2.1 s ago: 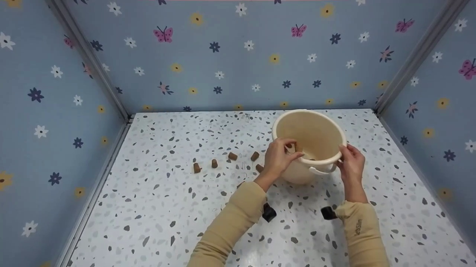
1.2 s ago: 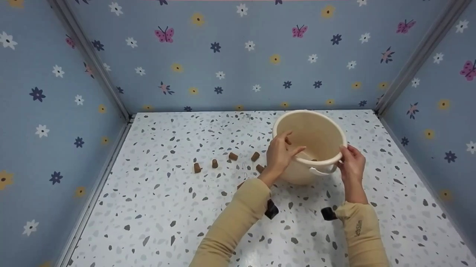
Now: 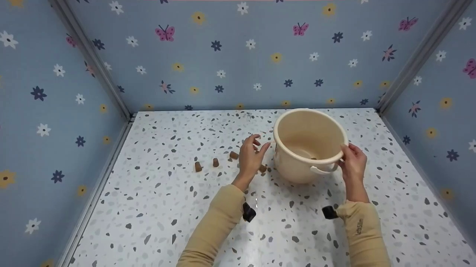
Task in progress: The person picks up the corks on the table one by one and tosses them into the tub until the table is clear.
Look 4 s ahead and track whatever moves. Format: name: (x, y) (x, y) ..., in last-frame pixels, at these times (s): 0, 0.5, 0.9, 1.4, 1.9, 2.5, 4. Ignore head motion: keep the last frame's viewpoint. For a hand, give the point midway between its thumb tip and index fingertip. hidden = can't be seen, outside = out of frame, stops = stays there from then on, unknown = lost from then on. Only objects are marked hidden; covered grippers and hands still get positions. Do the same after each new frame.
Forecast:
brown cork: (243, 185) (243, 185) (243, 185) (243, 185) (244, 185) (244, 185) (246, 174)
left hand: (260, 136) (250, 151) (244, 163) (241, 175) (240, 181) (238, 182) (241, 172)

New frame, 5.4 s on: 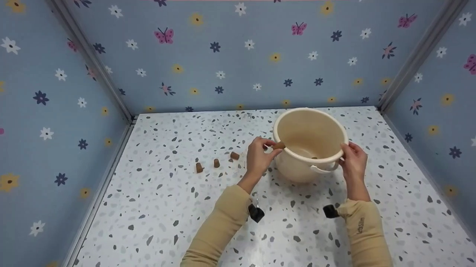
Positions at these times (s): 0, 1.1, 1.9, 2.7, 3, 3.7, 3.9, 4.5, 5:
brown cork: (279, 146) hidden (298, 152) stops
left hand: (274, 144) (284, 130) (265, 128) (238, 136) (230, 140) (215, 149) (212, 152) (211, 156) (212, 157)

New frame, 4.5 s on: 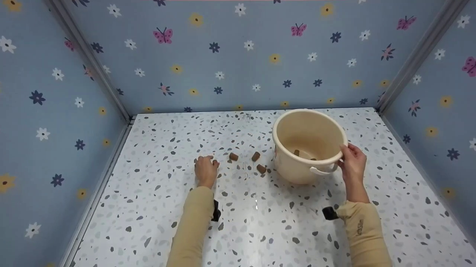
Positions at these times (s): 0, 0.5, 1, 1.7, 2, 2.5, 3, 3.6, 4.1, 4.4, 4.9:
brown cork: (216, 163) (216, 163) (215, 163) (224, 152) (231, 146) (251, 138) (274, 137) (291, 142) hidden hidden hidden
left hand: (210, 157) (211, 158) (211, 159) (221, 148) (227, 141) (246, 135) (269, 133) (286, 138) (281, 134) (273, 134) (255, 140)

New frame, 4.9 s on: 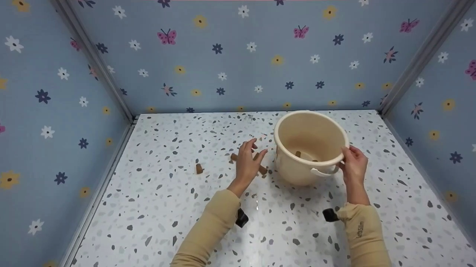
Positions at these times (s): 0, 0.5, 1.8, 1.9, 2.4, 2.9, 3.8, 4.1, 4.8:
brown cork: (199, 169) (199, 169) (199, 169) (199, 169) (199, 169) (198, 168) (200, 166) (203, 162) (220, 150)
left hand: (256, 141) (237, 146) (199, 158) (198, 159) (196, 162) (196, 162) (197, 161) (200, 157) (217, 145)

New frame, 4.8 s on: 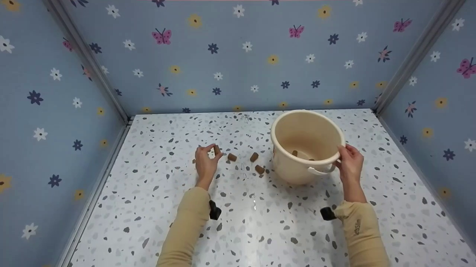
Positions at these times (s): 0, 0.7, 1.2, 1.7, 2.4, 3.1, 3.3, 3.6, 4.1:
brown cork: (216, 151) (245, 142) (268, 140) (283, 140) hidden hidden hidden hidden hidden
left hand: (214, 145) (244, 137) (265, 135) (282, 135) (288, 136) (277, 141) (271, 143) (264, 146) (259, 156)

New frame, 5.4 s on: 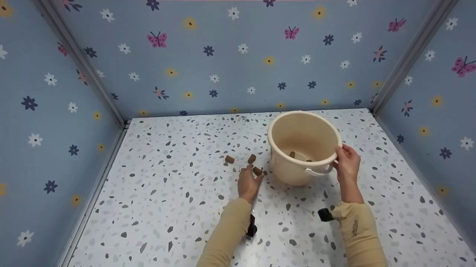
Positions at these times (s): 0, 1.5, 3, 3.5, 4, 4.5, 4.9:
brown cork: (257, 171) (255, 168) (271, 153) (281, 145) (285, 146) (304, 156) (304, 156)
left hand: (252, 166) (250, 165) (265, 150) (276, 143) (281, 142) (268, 134) (254, 136)

